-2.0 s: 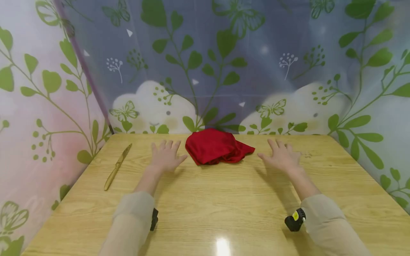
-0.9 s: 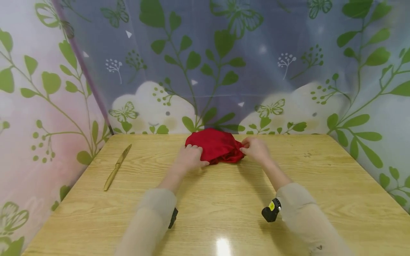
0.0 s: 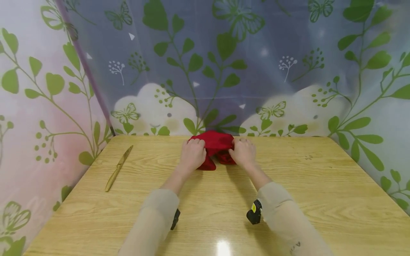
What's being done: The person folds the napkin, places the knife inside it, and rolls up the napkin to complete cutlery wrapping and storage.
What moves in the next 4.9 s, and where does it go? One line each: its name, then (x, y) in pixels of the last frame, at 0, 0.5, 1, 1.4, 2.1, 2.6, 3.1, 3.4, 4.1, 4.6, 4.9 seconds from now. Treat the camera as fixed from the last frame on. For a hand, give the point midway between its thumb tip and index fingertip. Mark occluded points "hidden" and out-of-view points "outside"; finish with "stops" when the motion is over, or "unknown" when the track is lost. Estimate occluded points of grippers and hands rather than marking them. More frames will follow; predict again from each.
red cloth napkin: (216, 146) (215, 145) (214, 146) (213, 146) (211, 148) (211, 152) (211, 156) (210, 155) (213, 156) (213, 156) (208, 158)
left hand: (202, 147) (200, 144) (194, 141) (188, 140) (180, 137) (177, 140) (175, 142) (174, 144) (175, 158) (170, 151) (180, 145)
right hand: (230, 146) (234, 149) (241, 142) (244, 139) (239, 136) (241, 150) (243, 164) (249, 150) (257, 148) (259, 145) (244, 139)

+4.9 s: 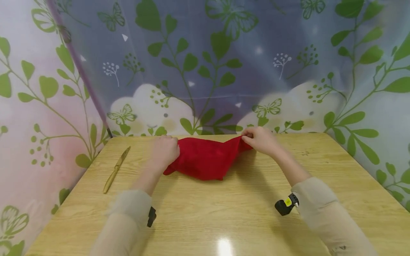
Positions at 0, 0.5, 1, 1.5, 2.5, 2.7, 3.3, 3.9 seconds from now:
red cloth napkin: (205, 157) (190, 156) (190, 157) (190, 159) (204, 150) (206, 148) (218, 139) (219, 142)
left hand: (177, 146) (225, 148) (221, 145) (214, 138) (177, 138) (174, 137) (160, 128) (135, 101)
right hand: (241, 137) (227, 136) (226, 140) (233, 146) (248, 131) (252, 129) (274, 121) (285, 110)

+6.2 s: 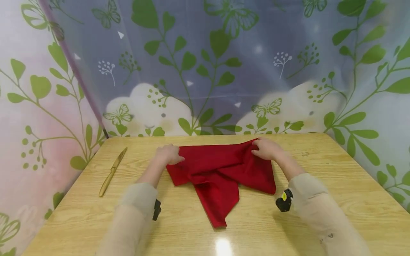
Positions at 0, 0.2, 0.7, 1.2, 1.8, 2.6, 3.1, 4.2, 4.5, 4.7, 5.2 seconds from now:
red cloth napkin: (221, 173) (221, 173) (220, 172) (212, 167) (209, 166) (209, 165) (210, 164) (204, 166) (207, 165) (209, 163) (209, 160)
left hand: (183, 155) (187, 163) (192, 179) (166, 163) (163, 168) (208, 197) (201, 192) (173, 196) (179, 186) (180, 177) (179, 170)
right hand: (250, 147) (253, 158) (252, 180) (267, 154) (266, 158) (269, 164) (271, 163) (262, 147) (236, 165) (222, 181) (213, 177)

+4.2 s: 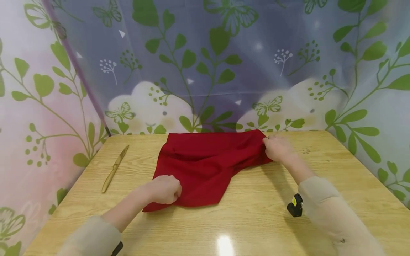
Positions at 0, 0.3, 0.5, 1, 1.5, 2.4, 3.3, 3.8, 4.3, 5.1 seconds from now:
red cloth napkin: (205, 164) (207, 162) (209, 160) (210, 158) (212, 155) (215, 157) (218, 173) (219, 184) (221, 190) (222, 192)
left hand: (173, 193) (180, 183) (181, 175) (180, 167) (176, 168) (170, 174) (169, 200) (166, 209) (173, 221) (179, 212)
right hand: (262, 145) (237, 162) (222, 179) (213, 174) (234, 162) (274, 167) (283, 202) (288, 225) (293, 231) (275, 153)

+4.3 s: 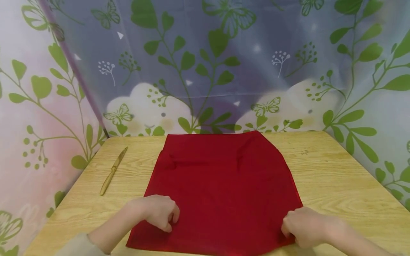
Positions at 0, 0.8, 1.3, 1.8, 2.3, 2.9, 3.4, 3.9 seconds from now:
left hand: (173, 223) (178, 213) (178, 213) (178, 213) (174, 215) (174, 214) (174, 214) (175, 181)
right hand: (293, 231) (274, 153) (275, 149) (271, 146) (269, 142) (258, 151) (264, 153) (259, 159)

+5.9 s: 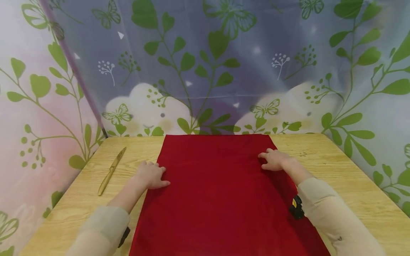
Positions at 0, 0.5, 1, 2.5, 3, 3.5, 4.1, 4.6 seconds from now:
red cloth napkin: (221, 196) (221, 196) (221, 196) hidden (218, 194) (217, 194) (214, 194) (210, 194)
left hand: (169, 175) (169, 175) (172, 189) (182, 198) (182, 198) (182, 198) (182, 197) (186, 196)
right hand: (258, 160) (258, 159) (267, 169) unknown

